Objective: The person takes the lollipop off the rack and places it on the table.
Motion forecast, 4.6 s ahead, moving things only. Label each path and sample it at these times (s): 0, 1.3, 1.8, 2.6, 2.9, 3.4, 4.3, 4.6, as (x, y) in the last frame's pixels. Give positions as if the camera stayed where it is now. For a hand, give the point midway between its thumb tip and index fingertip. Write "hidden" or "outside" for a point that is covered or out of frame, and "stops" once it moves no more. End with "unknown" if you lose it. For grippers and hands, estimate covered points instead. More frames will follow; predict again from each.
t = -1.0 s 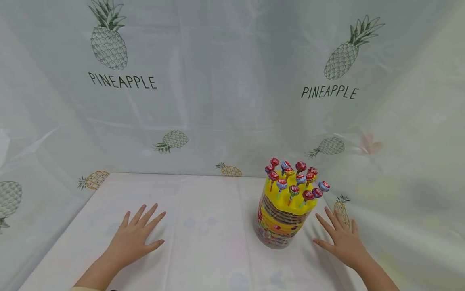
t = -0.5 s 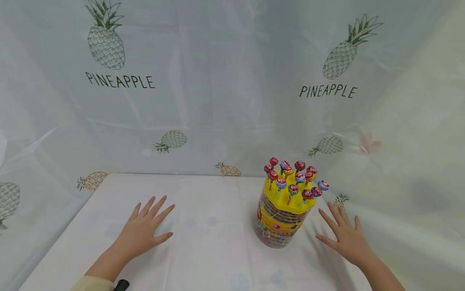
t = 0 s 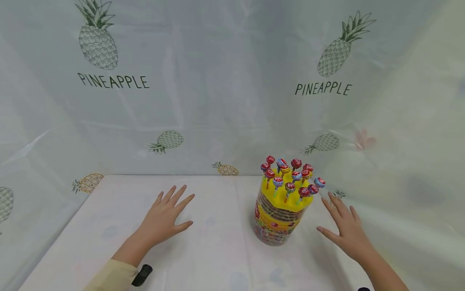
red lollipop with yellow stick: (270, 160) (270, 160) (270, 160) (271, 161) (270, 161) (269, 153) (240, 185) (237, 194)
left hand: (191, 211) (244, 183) (255, 171) (271, 164) (272, 163) (269, 155) (242, 188) (240, 200)
right hand: (323, 215) (302, 207) (298, 203) stops

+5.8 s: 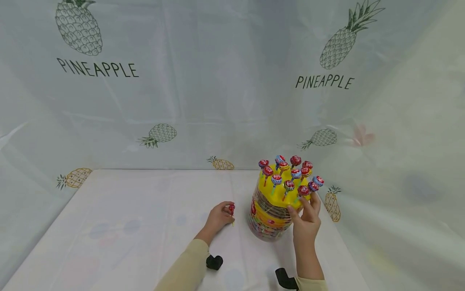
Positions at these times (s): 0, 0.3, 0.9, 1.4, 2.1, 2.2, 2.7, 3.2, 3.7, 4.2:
purple lollipop: (263, 163) (263, 163) (263, 163) (263, 163) (263, 163) (263, 163) (264, 164) (264, 162) (246, 163) (233, 182)
left hand: (235, 215) (235, 216) (234, 216) (232, 198) (258, 176) (261, 175) (270, 177) (268, 173) (251, 172) (236, 187)

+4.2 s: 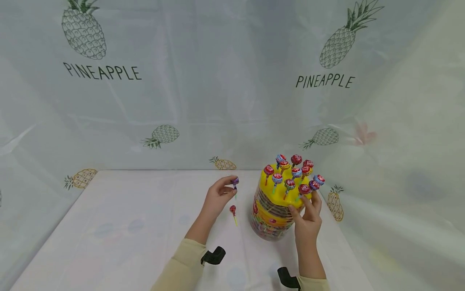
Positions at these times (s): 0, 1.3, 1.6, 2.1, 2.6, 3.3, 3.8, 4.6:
purple lollipop: (235, 181) (224, 205) (226, 208) stops
left hand: (237, 186) (228, 214) (228, 216) (230, 217) (230, 216) (236, 193) (255, 180) (273, 184)

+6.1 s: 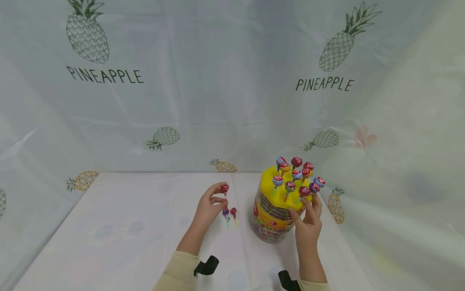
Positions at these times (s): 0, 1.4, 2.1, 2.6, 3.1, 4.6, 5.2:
red lollipop with red stick: (225, 188) (217, 211) stops
blue lollipop: (278, 181) (278, 181) (278, 181) (278, 181) (278, 181) (279, 181) (249, 181)
left hand: (228, 194) (220, 218) (221, 218) (219, 207) (240, 192) (283, 191) (253, 188)

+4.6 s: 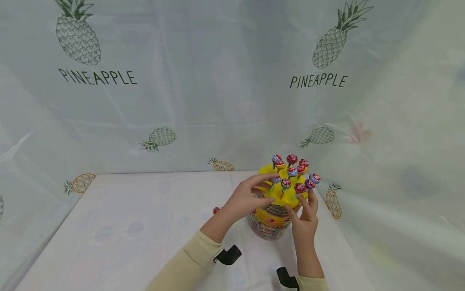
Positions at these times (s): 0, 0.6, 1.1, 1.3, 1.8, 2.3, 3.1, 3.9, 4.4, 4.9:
blue lollipop: (275, 179) (245, 179) (224, 192) (218, 195) (207, 201) (207, 207) (209, 211) (209, 211) hidden hidden
left hand: (279, 188) (249, 187) (227, 199) (220, 202) (209, 208) (209, 214) (211, 218) (210, 216) (218, 201) (246, 188)

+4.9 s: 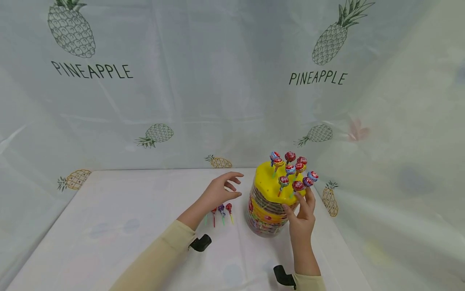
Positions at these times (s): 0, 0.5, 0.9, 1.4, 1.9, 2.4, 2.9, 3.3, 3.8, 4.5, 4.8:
orange-yellow lollipop: (278, 162) (278, 162) (278, 162) (279, 163) (276, 157) (238, 175) (212, 194) (198, 201) (196, 205) (198, 208) (199, 207)
left hand: (244, 186) (264, 175) (276, 172) (283, 172) (279, 164) (241, 182) (215, 200) (199, 207) (196, 212) (199, 215) (200, 215)

